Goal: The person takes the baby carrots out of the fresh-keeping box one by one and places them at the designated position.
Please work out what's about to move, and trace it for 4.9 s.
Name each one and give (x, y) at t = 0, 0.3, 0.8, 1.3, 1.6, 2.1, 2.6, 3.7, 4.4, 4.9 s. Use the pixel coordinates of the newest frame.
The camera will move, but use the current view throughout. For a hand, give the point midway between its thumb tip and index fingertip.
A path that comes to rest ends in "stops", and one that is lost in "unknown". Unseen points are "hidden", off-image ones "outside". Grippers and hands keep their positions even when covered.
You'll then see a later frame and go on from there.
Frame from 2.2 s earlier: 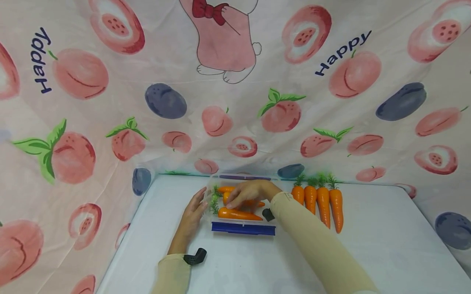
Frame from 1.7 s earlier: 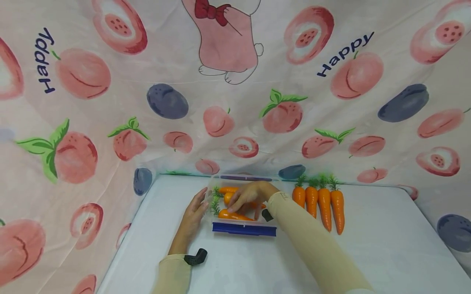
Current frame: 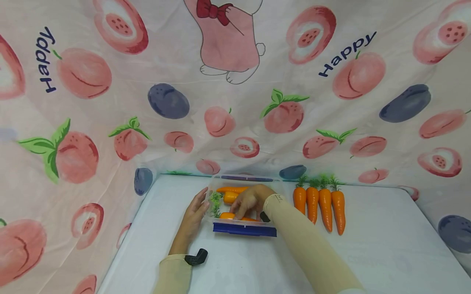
orange toy carrot with green top: (236, 217) (238, 217) (243, 214) (245, 210) (247, 206) (252, 202) (261, 200) (275, 191) (290, 187) (302, 185)
right hand: (233, 217) (232, 215) (236, 213) (238, 205) (240, 202) (245, 197) (252, 192) (269, 179) (286, 177) (300, 173)

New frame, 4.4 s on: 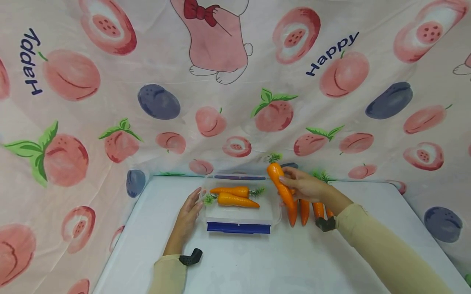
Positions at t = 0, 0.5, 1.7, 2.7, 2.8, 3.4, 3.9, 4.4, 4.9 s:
orange toy carrot with green top: (282, 185) (293, 183) (324, 189) (343, 197) (344, 199) (343, 204) stops
right hand: (278, 174) (292, 171) (325, 177) (343, 187) (344, 189) (344, 195) stops

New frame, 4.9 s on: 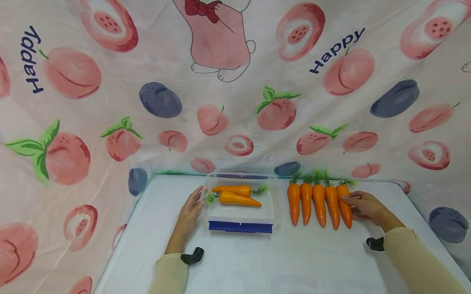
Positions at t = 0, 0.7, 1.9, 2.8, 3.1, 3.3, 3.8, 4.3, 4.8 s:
right hand: (346, 196) (348, 198) (344, 189) (309, 181) (300, 181) (293, 180) (274, 179) (259, 184) (244, 188)

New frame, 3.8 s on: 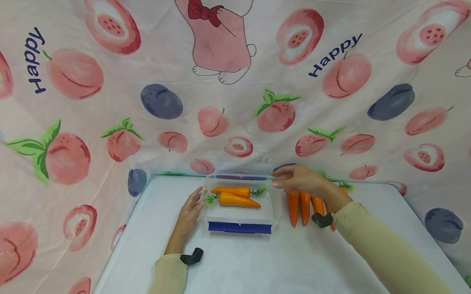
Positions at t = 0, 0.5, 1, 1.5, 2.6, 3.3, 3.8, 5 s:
right hand: (273, 180) (258, 185) (244, 188) (236, 191) (234, 200) (236, 203) stops

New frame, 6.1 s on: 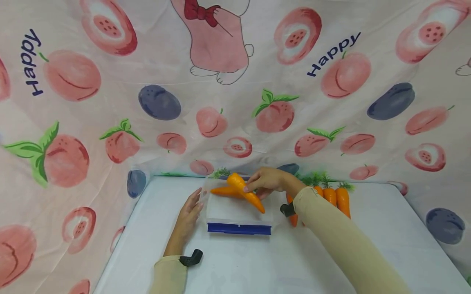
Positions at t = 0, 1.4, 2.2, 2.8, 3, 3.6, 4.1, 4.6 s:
orange toy carrot with green top: (247, 192) (282, 193) (305, 200) (311, 215) (311, 216) (314, 218) (312, 220) (311, 221)
right hand: (245, 190) (281, 189) (307, 197) (311, 212) (311, 213) (315, 215) (313, 219) (312, 221)

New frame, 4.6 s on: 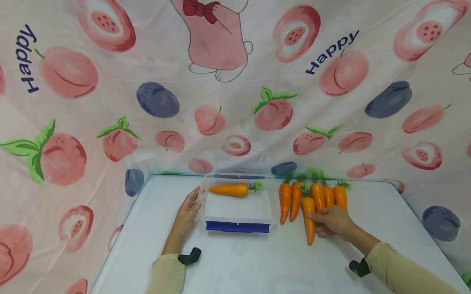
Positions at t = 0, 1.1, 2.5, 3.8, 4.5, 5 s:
right hand: (310, 219) (310, 211) (266, 176) (230, 184) (230, 192) (233, 197)

